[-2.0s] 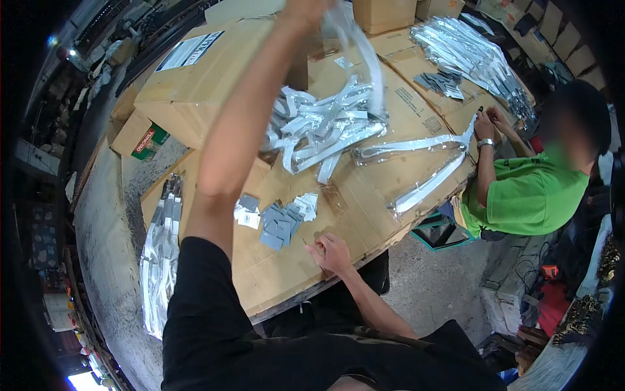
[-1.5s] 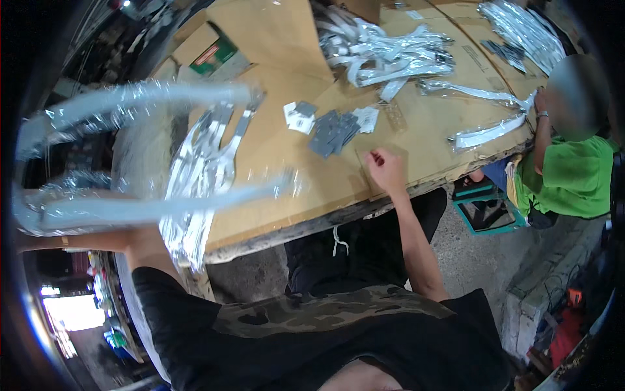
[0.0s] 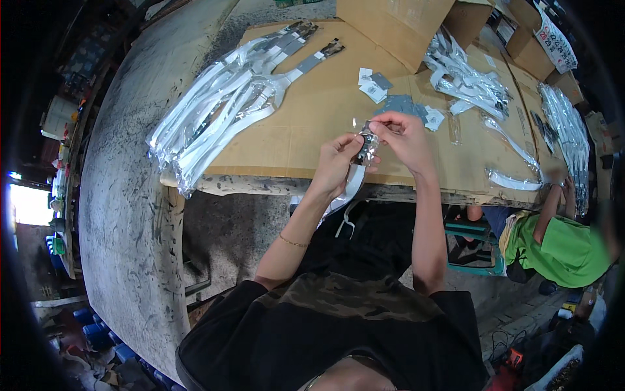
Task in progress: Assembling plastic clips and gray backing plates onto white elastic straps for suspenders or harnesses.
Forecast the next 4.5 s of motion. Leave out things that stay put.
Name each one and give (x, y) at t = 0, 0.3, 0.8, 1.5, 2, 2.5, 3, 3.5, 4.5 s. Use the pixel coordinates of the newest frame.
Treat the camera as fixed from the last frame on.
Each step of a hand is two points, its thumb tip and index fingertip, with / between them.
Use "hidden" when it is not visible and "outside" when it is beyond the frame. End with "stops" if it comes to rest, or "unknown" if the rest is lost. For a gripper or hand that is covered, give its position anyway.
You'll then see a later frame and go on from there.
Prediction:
white suspenders in clear plastic sleeve: (354, 178) (356, 177) (355, 187) (371, 173) (350, 175) (351, 180) (362, 168) (367, 172) (322, 175)
left hand: (359, 137)/(369, 139) (364, 144)/(375, 151) (369, 161)/(376, 161) (376, 167)/(381, 168) (360, 172)/(363, 172) (363, 179)/(365, 177) (358, 186)/(364, 172) (359, 188)/(376, 176) (326, 174)/(335, 177)
right hand: (375, 126)/(373, 124) (384, 126)/(380, 125) (392, 142)/(386, 142) (386, 152)/(385, 149) (382, 140)/(380, 140) (387, 153)/(382, 150) (405, 114)/(397, 117) (435, 113)/(426, 112) (399, 90)/(402, 89)

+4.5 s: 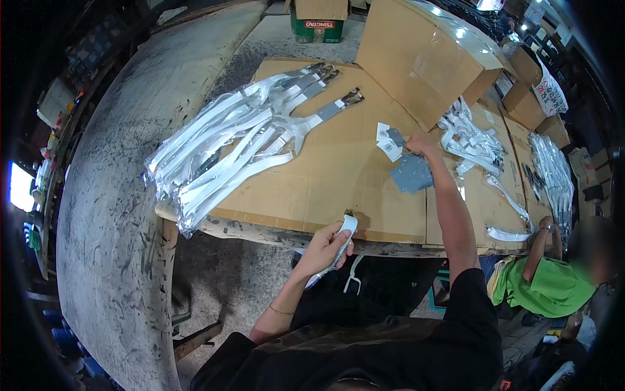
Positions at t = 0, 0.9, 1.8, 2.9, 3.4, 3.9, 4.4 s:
white suspenders in clear plastic sleeve: (344, 233) (355, 218) (380, 241) (384, 250) (381, 254) stops
gray hang tag with string: (395, 137) (409, 140) (397, 298) (394, 286) (386, 278) stops
left hand: (349, 232)/(356, 235) (354, 224)/(361, 215) (380, 247)/(385, 232) (383, 256)/(389, 247) (384, 265)/(385, 253) stops
right hand: (409, 145)/(411, 144) (425, 160)/(424, 154) (406, 263)/(401, 263) (410, 246)/(403, 247) (417, 234)/(411, 236) (412, 241)/(405, 242) (437, 249)/(432, 247)

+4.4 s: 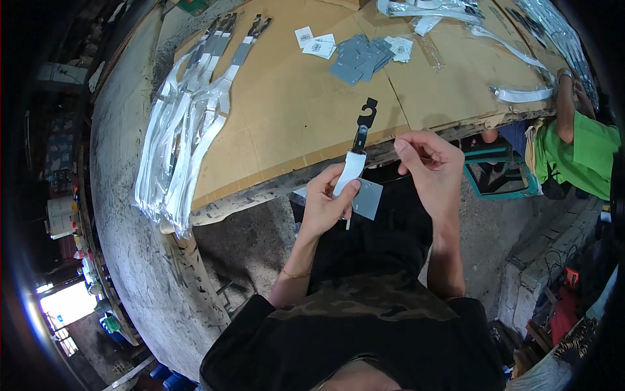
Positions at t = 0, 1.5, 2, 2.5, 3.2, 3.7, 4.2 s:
white suspenders in clear plastic sleeve: (351, 172) (352, 171) (358, 174) (364, 176) (359, 172) (335, 174) (345, 166)
gray hang tag with string: (367, 199) (368, 200) (373, 203) (376, 207) (370, 208) (372, 165) (380, 153)
left hand: (358, 182)/(356, 169) (358, 182)/(358, 167) (365, 189)/(365, 172) (369, 191)/(371, 176) (363, 186)/(364, 172) (333, 184)/(344, 169) (352, 171)/(354, 163)
right hand: (403, 141)/(399, 140) (391, 154)/(390, 153) (381, 160)/(386, 155) (382, 166)/(386, 168) (387, 166)/(380, 158) (399, 174)/(393, 167) (421, 196)/(414, 194)

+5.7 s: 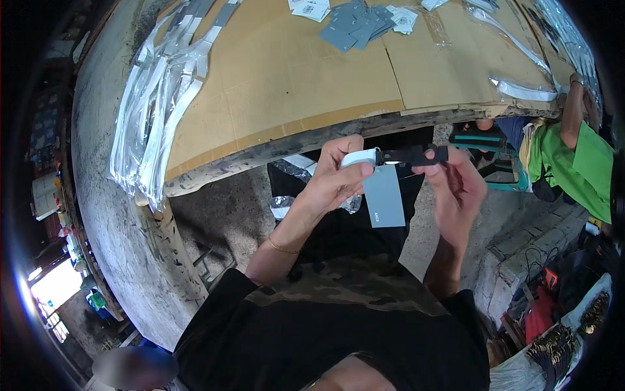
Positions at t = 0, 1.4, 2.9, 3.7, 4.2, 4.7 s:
white suspenders in clear plastic sleeve: (358, 159) (361, 176) (356, 172) (218, 200) (137, 280) (37, 187)
gray hang tag with string: (384, 196) (391, 206) (385, 203) (264, 214) (162, 119) (105, 49)
left hand: (371, 166)/(347, 170) (381, 184)/(356, 187) (376, 173)/(352, 183) (225, 197)/(223, 206) (70, 327)/(67, 314) (97, 32)/(115, 5)
right hand: (431, 166)/(432, 151) (408, 188)/(410, 179) (391, 186)/(400, 176) (256, 195)/(231, 152) (271, 223)/(260, 205) (344, 193)/(334, 176)

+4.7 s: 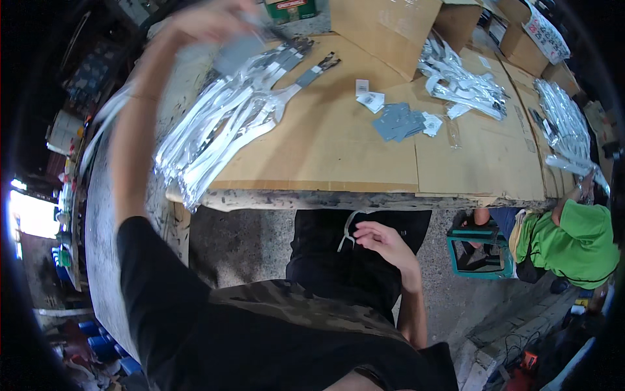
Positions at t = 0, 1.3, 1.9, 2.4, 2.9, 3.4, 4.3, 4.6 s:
white suspenders in clear plastic sleeve: (115, 106) (301, 160) (311, 167) (317, 168) (324, 161) (313, 160) stops
gray hang tag with string: (237, 54) (361, 207) (363, 206) (367, 201) (385, 192) (404, 168) (387, 181) (385, 181)
left hand: (243, 36)/(257, 24) (333, 189)/(325, 166) (357, 215)/(359, 210) (357, 203)/(361, 195) (367, 201)/(375, 170) (364, 191)/(361, 156) (376, 193)/(363, 170) (372, 192)/(363, 170)
right hand: (361, 244)/(355, 231) (374, 198)/(364, 186) (376, 195)/(369, 180) (388, 183)/(388, 174) (392, 199)/(394, 197) (407, 178)/(408, 175) (399, 182)/(395, 174) (396, 182)/(392, 173)

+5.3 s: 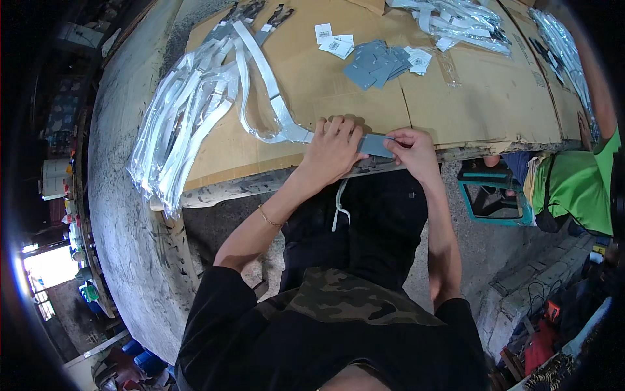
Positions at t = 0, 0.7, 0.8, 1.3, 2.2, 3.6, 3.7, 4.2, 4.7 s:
white suspenders in clear plastic sleeve: (290, 131) (296, 129) (299, 127) (289, 135) (292, 178) (296, 204) (298, 204) (296, 205) (286, 207)
gray hang tag with string: (377, 146) (387, 150) (388, 151) (370, 169) (335, 261) (348, 268) (349, 274) (345, 273) (329, 231)
left hand: (364, 156)/(358, 130) (371, 159)/(371, 133) (370, 159)/(375, 131) (354, 175)/(362, 172) (325, 248)/(337, 261) (345, 270)/(351, 282) (345, 270)/(351, 282) (337, 266)/(345, 281) (307, 218)/(327, 232)
right hand: (386, 143)/(387, 139) (401, 146)/(403, 143) (403, 149)/(405, 146) (384, 168)/(385, 166) (335, 241)/(340, 243) (359, 265)/(358, 262) (361, 270)/(360, 267) (354, 270)/(357, 262) (356, 236)/(342, 204)

